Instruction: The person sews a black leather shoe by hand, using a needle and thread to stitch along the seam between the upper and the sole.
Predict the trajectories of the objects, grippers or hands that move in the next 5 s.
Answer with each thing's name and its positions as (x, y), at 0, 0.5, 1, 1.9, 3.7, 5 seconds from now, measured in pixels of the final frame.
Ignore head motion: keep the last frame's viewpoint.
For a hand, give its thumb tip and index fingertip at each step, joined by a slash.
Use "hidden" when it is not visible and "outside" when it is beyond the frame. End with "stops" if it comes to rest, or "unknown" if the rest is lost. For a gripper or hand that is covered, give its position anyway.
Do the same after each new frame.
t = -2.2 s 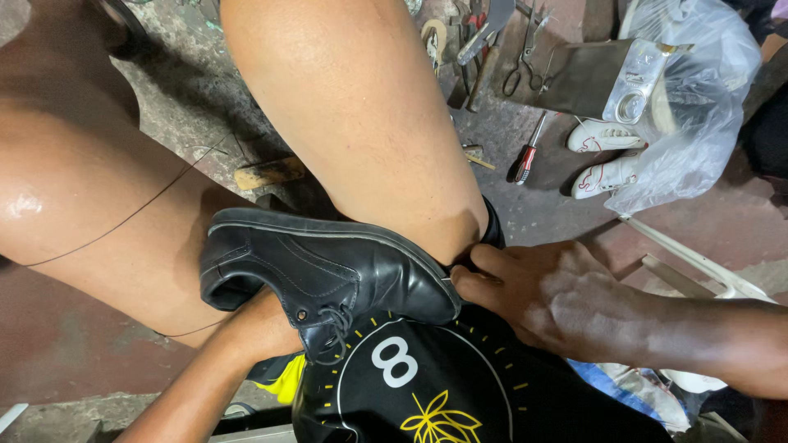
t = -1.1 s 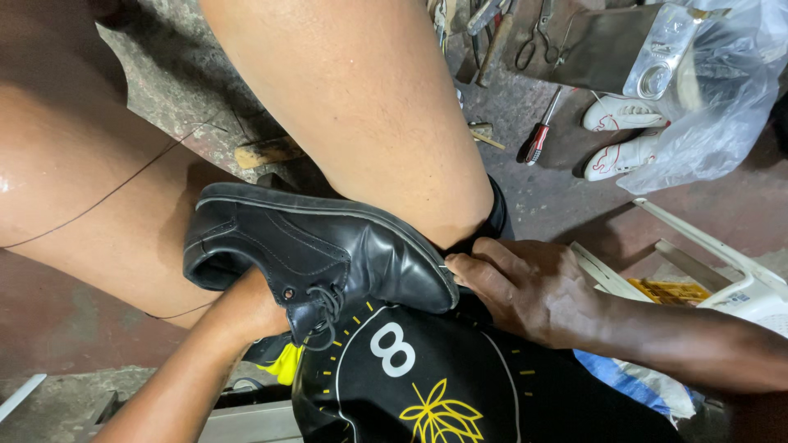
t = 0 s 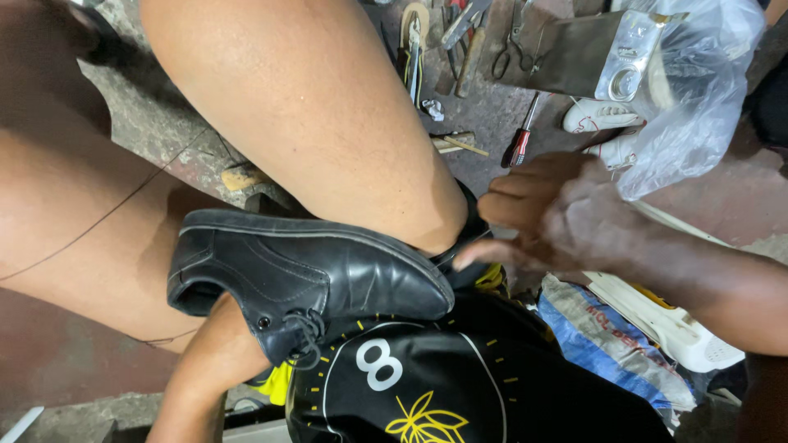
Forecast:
black leather shoe: (305, 271) (308, 263) (302, 262) (283, 265) (294, 252) (329, 267)
stitching awl needle: (483, 235) (518, 227) (509, 230) (485, 239) (506, 216) (478, 259)
black sewing thread: (98, 221) (99, 213) (109, 219) (100, 226) (67, 230) (69, 250)
left hand: (304, 316)/(307, 282) (367, 337)/(342, 305) (457, 269)/(451, 254) (423, 255)/(420, 243) (466, 299)/(435, 158) (52, 398)/(123, 400)
right hand: (478, 263)/(523, 217) (489, 263)/(558, 221) (487, 267)/(535, 228) (448, 266)/(451, 263) (526, 257)/(497, 200) (437, 302)/(437, 246)

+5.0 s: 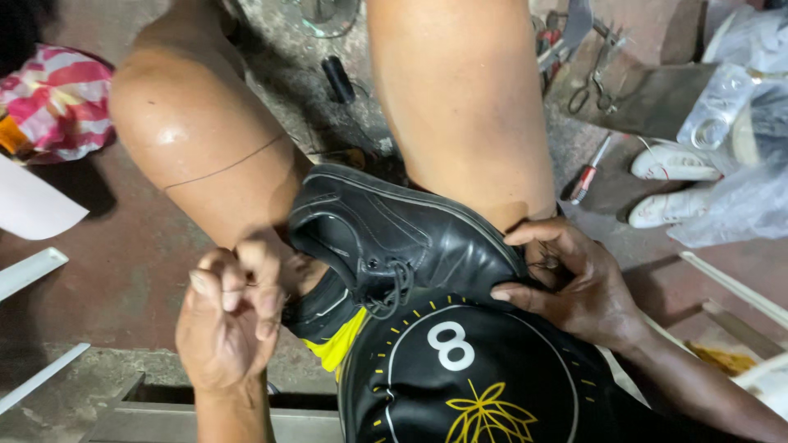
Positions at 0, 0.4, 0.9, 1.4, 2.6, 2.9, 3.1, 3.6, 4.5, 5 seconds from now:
black leather shoe: (406, 240) (397, 235) (384, 247) (402, 228) (386, 236) (385, 237) (382, 235) (388, 231) (392, 194) (378, 186)
stitching awl needle: (549, 260) (536, 266) (522, 265) (539, 259) (536, 280) (589, 242) (528, 264) (524, 233) (523, 272) (501, 265)
black sewing thread: (228, 166) (202, 172) (194, 191) (223, 158) (199, 169) (219, 159) (215, 173) (225, 180) (230, 159) (230, 159)
left hand: (188, 279)/(232, 300) (317, 280)/(281, 283) (117, 279)/(106, 272) (345, 264)/(348, 244) (326, 267)/(315, 271) (342, 286)/(341, 257) (350, 287)/(356, 264) (331, 293)/(316, 267) (495, 268)/(503, 226) (487, 260)/(495, 219)
right hand: (498, 294)/(511, 240) (488, 299)/(497, 249) (479, 301)/(485, 252) (493, 295)/(504, 244) (512, 304)/(517, 267) (569, 255)/(565, 268) (498, 273)/(519, 282) (502, 232)/(521, 255) (557, 287)/(532, 260) (547, 291)/(513, 255)

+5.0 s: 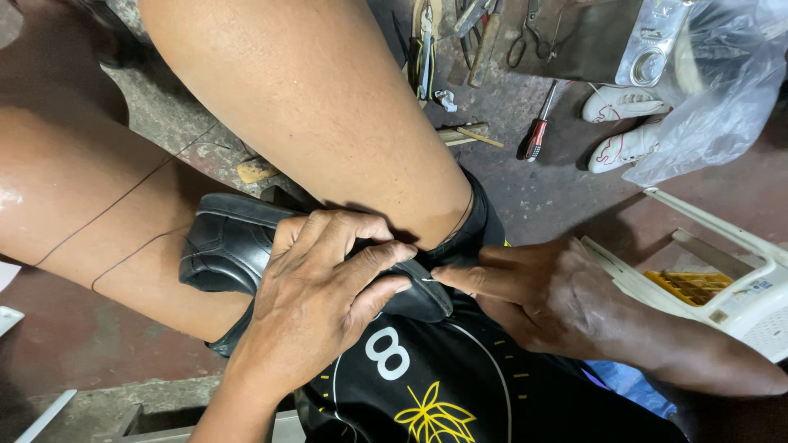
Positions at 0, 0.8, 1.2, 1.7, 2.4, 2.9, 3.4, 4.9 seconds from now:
black leather shoe: (256, 246) (249, 250) (306, 267) (307, 266) (296, 263) (260, 293) (268, 309) (258, 290)
stitching awl needle: (433, 281) (434, 277) (443, 282) (436, 283) (434, 287) (432, 290) (415, 308) (438, 315)
black sewing thread: (108, 209) (108, 209) (108, 209) (108, 209) (108, 209) (108, 209) (108, 209) (174, 309)
left hand: (405, 293)/(405, 247) (402, 307)/(398, 253) (281, 326)/(247, 290) (309, 358)/(317, 285) (333, 347)/(339, 281) (324, 393)/(330, 296) outside/(230, 427) (212, 385)/(188, 389)
right hand: (486, 297)/(442, 270) (494, 305)/(440, 270) (481, 286)/(444, 270) (477, 291)/(441, 274) (459, 306)/(428, 268) (456, 287)/(453, 279) (445, 307)/(401, 256) (349, 374)/(320, 372)

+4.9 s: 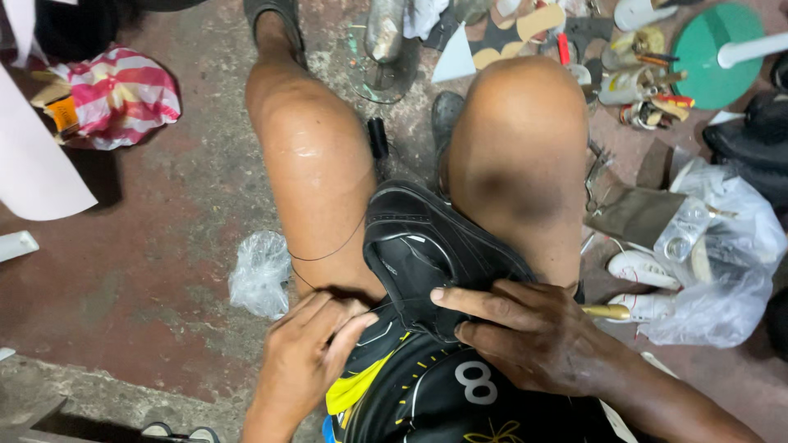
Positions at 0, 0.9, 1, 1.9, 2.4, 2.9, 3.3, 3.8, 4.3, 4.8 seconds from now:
black leather shoe: (443, 256) (452, 241) (444, 262) (426, 262) (419, 260) (421, 258) (413, 268) (443, 258) (492, 237) (484, 228)
stitching awl needle: (603, 311) (592, 303) (590, 302) (559, 298) (551, 294) (555, 298) (586, 291) (657, 280) (645, 297) (581, 314)
black sewing thread: (323, 256) (312, 248) (309, 248) (309, 228) (303, 227) (320, 222) (319, 226) (314, 226) (354, 220) (340, 225)
left hand: (370, 317)/(356, 308) (427, 295)/(439, 266) (424, 289)/(437, 260) (438, 300)/(439, 288) (434, 301)/(434, 287) (425, 301)/(430, 277) (412, 312)/(414, 282) (429, 290)/(435, 272) (597, 328)/(588, 291) (574, 272)/(567, 267)
right hand: (484, 352)/(471, 336) (530, 340)/(518, 309) (575, 321)/(572, 283) (573, 325)/(560, 302) (559, 323)/(556, 289) (575, 324)/(567, 305) (564, 312)/(610, 303) (610, 292)/(659, 284) (602, 316)/(654, 303) (536, 351)/(531, 293)

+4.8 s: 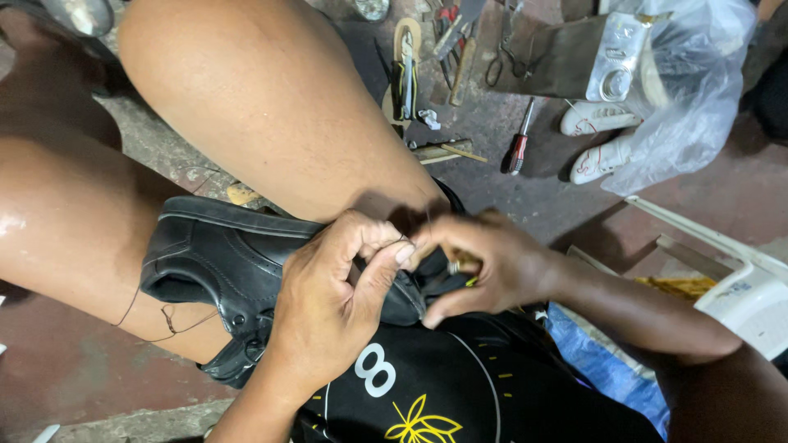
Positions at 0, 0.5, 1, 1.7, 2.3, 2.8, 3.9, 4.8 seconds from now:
black leather shoe: (252, 261) (243, 258) (226, 269) (265, 267) (260, 264) (296, 265) (288, 274) (296, 278)
stitching awl needle: (458, 266) (672, 128) (477, 272) (620, 74) (475, 275) (465, 272) (443, 272) (448, 276)
black sewing thread: (133, 305) (137, 304) (118, 317) (139, 298) (136, 299) (139, 308) (148, 314) (104, 314)
left hand: (397, 251)/(388, 247) (376, 252)/(377, 203) (385, 269)/(383, 191) (461, 336)/(411, 185) (461, 312)/(400, 172) (226, 335)/(194, 318) (11, 391)/outside (149, 355)/(148, 363)
right hand: (426, 322)/(413, 253) (621, 145)/(613, 141) (442, 299)/(440, 288) (593, 98)/(594, 86) (491, 274)/(474, 240) (435, 323)/(428, 249) (402, 306)/(400, 255) (414, 313)/(408, 259)

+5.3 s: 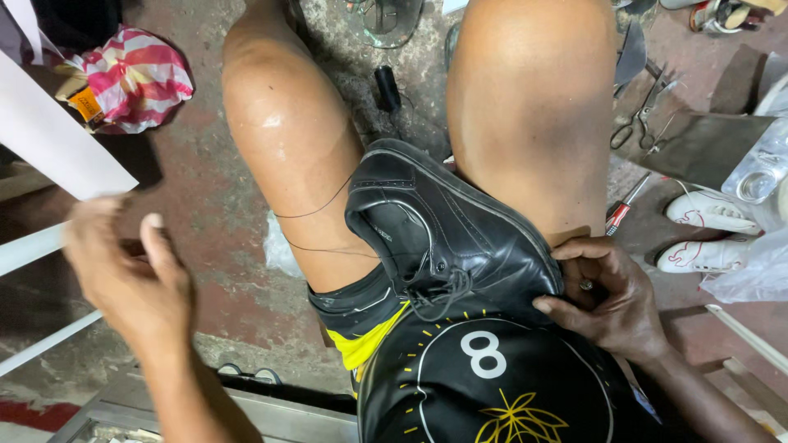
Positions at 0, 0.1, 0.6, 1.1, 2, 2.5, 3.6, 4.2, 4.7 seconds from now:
black leather shoe: (456, 234) (455, 233) (445, 230) (422, 235) (430, 227) (415, 239) stops
stitching awl needle: (586, 285) (585, 288) (574, 285) (564, 287) (563, 285) (656, 210) (532, 280) (529, 287) (532, 287)
black sewing thread: (314, 212) (316, 212) (303, 209) (280, 218) (312, 214) (305, 210) (298, 214) stops
left hand: (153, 216)/(156, 219) (260, 236)/(269, 222) (395, 246)/(389, 237) (383, 260)/(393, 252) (386, 277)/(386, 269) (387, 306)/(405, 258) (413, 322)/(422, 263) (421, 334)/(423, 280) (426, 343)/(434, 291)
right hand: (540, 305)/(561, 256) (538, 304)/(561, 256) (525, 307)/(545, 254) (558, 321)/(563, 243) (524, 274)/(551, 290) (649, 224)/(627, 213) (576, 344)/(541, 285) (583, 323)/(546, 281) (551, 320)/(558, 290)

